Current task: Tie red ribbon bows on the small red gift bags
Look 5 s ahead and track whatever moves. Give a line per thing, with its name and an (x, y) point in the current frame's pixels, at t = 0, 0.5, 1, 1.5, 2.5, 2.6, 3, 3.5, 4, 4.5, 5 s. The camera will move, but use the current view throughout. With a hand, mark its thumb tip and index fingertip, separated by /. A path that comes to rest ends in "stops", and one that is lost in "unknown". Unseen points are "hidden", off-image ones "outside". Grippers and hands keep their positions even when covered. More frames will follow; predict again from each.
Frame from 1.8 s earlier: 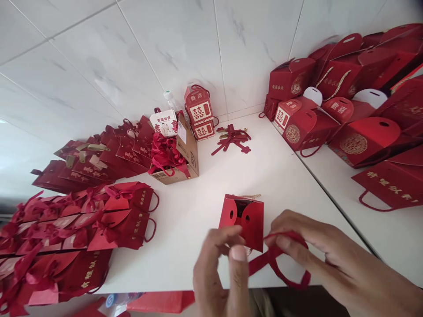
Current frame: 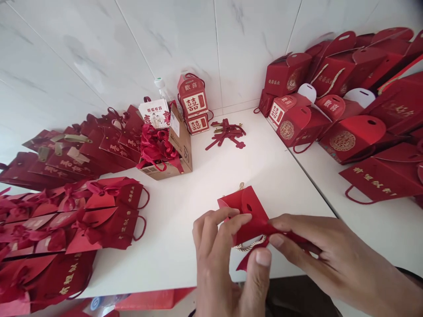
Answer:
red satin ribbon: (281, 233) (281, 237) (301, 234) (301, 234) (263, 239) (261, 241) (258, 249) (256, 252) (211, 221) (242, 216) (245, 216)
left hand: (263, 246)/(254, 218) (254, 231)/(261, 239) (234, 217)/(238, 203) (234, 220)/(247, 205) (224, 221)/(216, 205) (218, 221)/(212, 207) (217, 221)/(212, 208) (219, 214)/(223, 222) (154, 220)/(152, 231) (212, 221)/(218, 214) (220, 213)/(218, 212)
right hand: (268, 238)/(267, 245) (271, 233)/(261, 235) (260, 201)/(271, 216) (256, 205)/(267, 217) (240, 209)/(241, 221) (239, 213)/(243, 227) (236, 214)/(241, 228) (231, 217)/(228, 220) (251, 223)/(244, 192) (270, 212)/(268, 217) (270, 220)/(266, 218)

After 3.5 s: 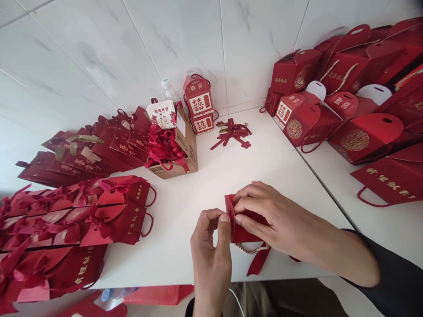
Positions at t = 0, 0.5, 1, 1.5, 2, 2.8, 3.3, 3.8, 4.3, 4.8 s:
red satin ribbon: (262, 251) (216, 220) (248, 215) (251, 215) (261, 213) (240, 214) (251, 224) (251, 216) (252, 217) (252, 210)
left hand: (224, 212)/(228, 221) (161, 217)/(159, 227) (217, 219)/(223, 213) (225, 211)/(224, 211) (249, 206)/(250, 203) (243, 202)/(259, 210) (253, 218)/(261, 218) (233, 217)/(255, 210) (245, 213)/(251, 209) (245, 212)/(247, 211)
right hand: (236, 215)/(234, 219) (257, 222)/(249, 191) (277, 211)/(274, 217) (277, 219)/(272, 217) (274, 212)/(274, 217) (262, 211)/(254, 208) (275, 211)/(282, 227) (254, 208)/(246, 213) (256, 204)/(262, 211) (271, 200)/(274, 206)

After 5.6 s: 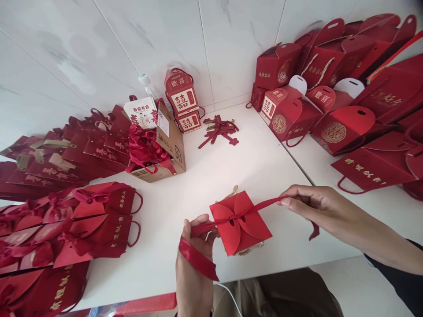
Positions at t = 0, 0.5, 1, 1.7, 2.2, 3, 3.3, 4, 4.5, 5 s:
small red gift box with gold cord handles: (240, 223) (241, 223) (241, 224) (241, 229) (241, 229) (241, 229) (241, 229) (241, 229) (241, 229) (242, 235)
left hand: (187, 219)/(205, 218) (199, 228)/(207, 221) (199, 226)/(209, 226) (230, 224)/(230, 217) (199, 211)/(193, 236) (203, 217)/(206, 244) (227, 211)/(225, 210) (224, 215)/(227, 198) (226, 206)/(238, 221) (240, 213)/(245, 234)
right hand: (277, 205)/(282, 214) (264, 208)/(256, 198) (269, 203)/(269, 208) (245, 209)/(236, 213) (255, 205)/(242, 203) (259, 209)/(254, 213) (256, 213)/(253, 219) (241, 207)/(235, 211) (244, 211)/(237, 218) (245, 208)/(227, 212)

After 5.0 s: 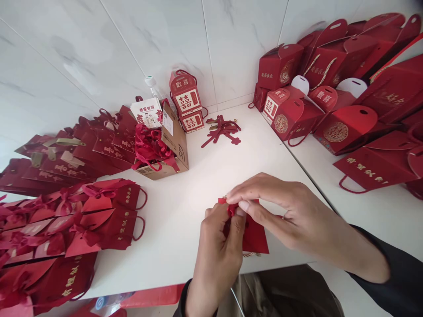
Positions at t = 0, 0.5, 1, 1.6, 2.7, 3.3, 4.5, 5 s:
red satin ribbon: (233, 210) (236, 211) (238, 216) (240, 214) (238, 218) stops
left hand: (241, 207)/(245, 228) (232, 204)/(246, 223) (234, 204)/(240, 202) (234, 207)/(240, 212) (227, 220)/(230, 213) (223, 220)/(227, 227) (216, 224)/(212, 216) (217, 225)/(215, 228)
right hand: (245, 202)/(229, 205) (246, 201)/(237, 205) (247, 212)/(240, 216) (244, 207)/(237, 207) (242, 208)/(238, 215) (246, 203)/(244, 212) (261, 201)/(259, 202) (262, 197)/(259, 199)

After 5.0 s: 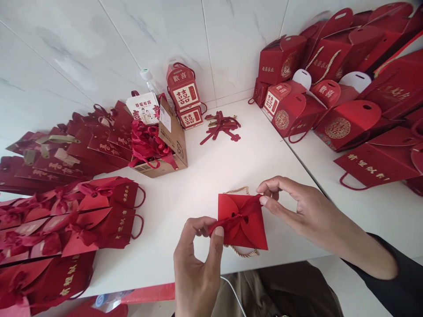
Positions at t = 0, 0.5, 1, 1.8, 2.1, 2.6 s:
left hand: (216, 224)/(215, 227) (224, 224)/(221, 212) (233, 221)/(237, 220) (219, 229)/(217, 216) (215, 230)/(214, 226) (213, 230)/(213, 236)
right hand: (262, 195)/(259, 197) (257, 205)/(253, 192) (256, 208)/(246, 196) (257, 198)/(249, 190) (248, 196)/(250, 201) (249, 196)/(250, 201)

